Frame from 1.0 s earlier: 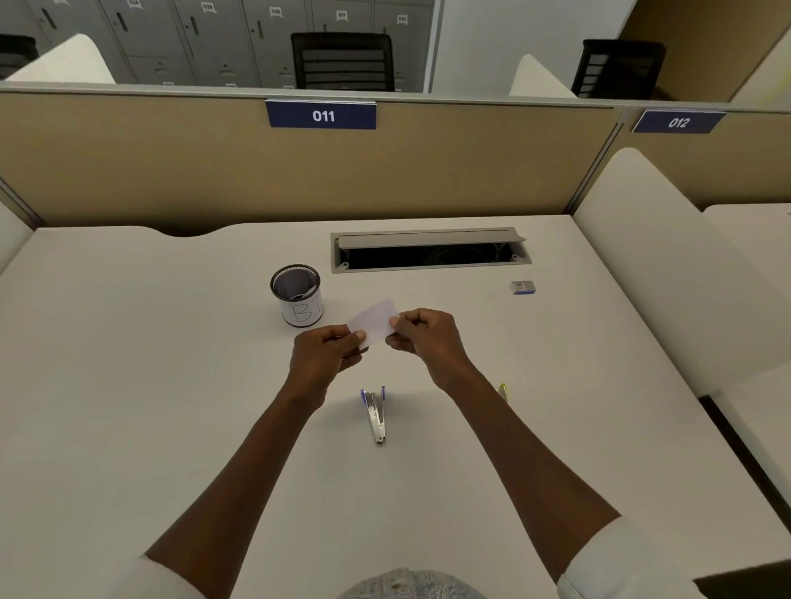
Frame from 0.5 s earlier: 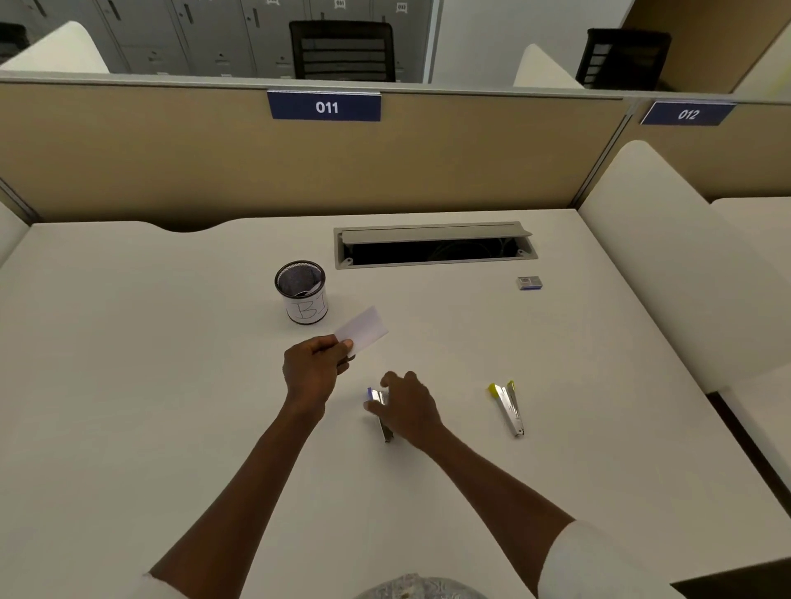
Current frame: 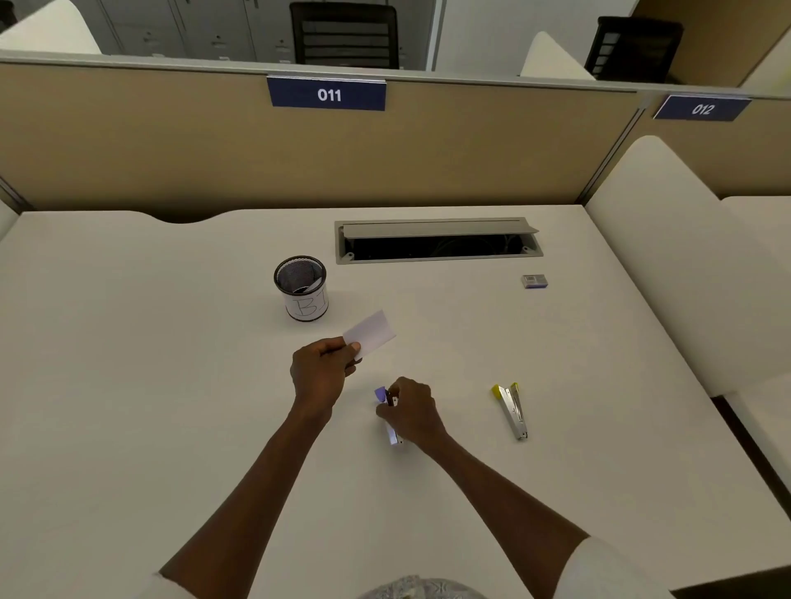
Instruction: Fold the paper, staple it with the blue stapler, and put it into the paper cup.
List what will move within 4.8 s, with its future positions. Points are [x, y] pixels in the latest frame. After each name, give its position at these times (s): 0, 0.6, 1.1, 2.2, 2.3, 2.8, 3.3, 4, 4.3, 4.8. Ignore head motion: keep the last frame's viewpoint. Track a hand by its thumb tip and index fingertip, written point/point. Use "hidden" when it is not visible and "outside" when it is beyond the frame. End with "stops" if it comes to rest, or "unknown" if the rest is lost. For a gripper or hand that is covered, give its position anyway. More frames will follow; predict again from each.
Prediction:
small folded white paper: [370, 333] [386, 324] [397, 319] [413, 321] [413, 322] [411, 325] [384, 318] [377, 339] [383, 338] [423, 299]
blue and silver stapler: [389, 416] [420, 373] [424, 360] [423, 353] [423, 354] [420, 355] [418, 396] [384, 415] [388, 421] [388, 421]
left hand: [353, 346]/[347, 341] [371, 337]/[366, 331] [385, 335]/[374, 326] [396, 337]/[389, 329] [397, 337]/[391, 328] [396, 340]/[387, 330] [369, 333]/[362, 325] [362, 354]/[357, 346] [368, 353]/[361, 346] [405, 312]/[397, 299]
right hand: [383, 406]/[393, 404] [412, 361]/[407, 351] [416, 345]/[407, 344] [416, 338]/[411, 336] [416, 338]/[411, 337] [413, 339]/[409, 342] [406, 392]/[408, 391] [380, 416]/[395, 404] [388, 382]/[409, 382] [450, 293]/[456, 281]

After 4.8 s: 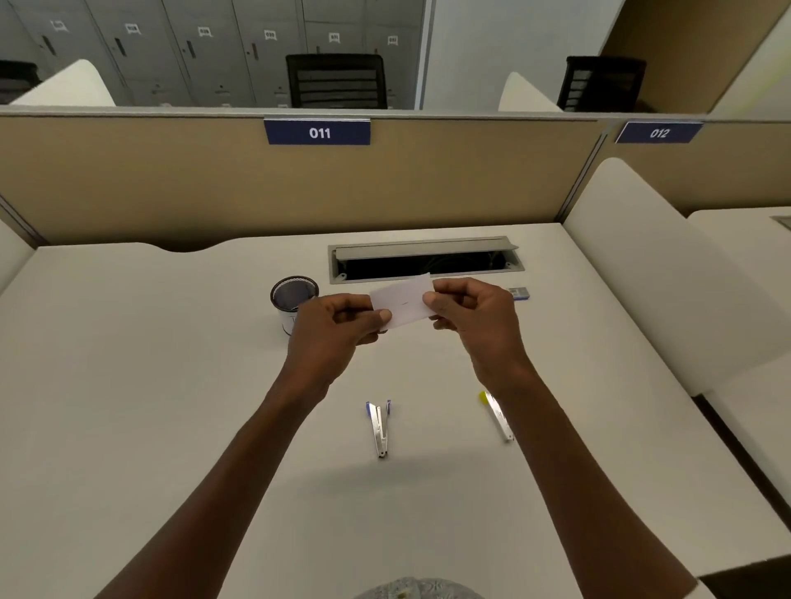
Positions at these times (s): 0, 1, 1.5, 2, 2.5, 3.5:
small folded white paper: [403, 301] [430, 274] [431, 271] [424, 268] [414, 291] [298, 287]
left hand: [386, 313]/[379, 302] [397, 276]/[399, 272] [402, 266]/[404, 260] [394, 261]/[395, 256] [341, 320]/[349, 323] [293, 385]/[278, 372]
right hand: [427, 295]/[432, 284] [457, 277]/[450, 264] [451, 270]/[456, 249] [455, 264]/[458, 250] [441, 291]/[443, 283] [317, 281]/[313, 282]

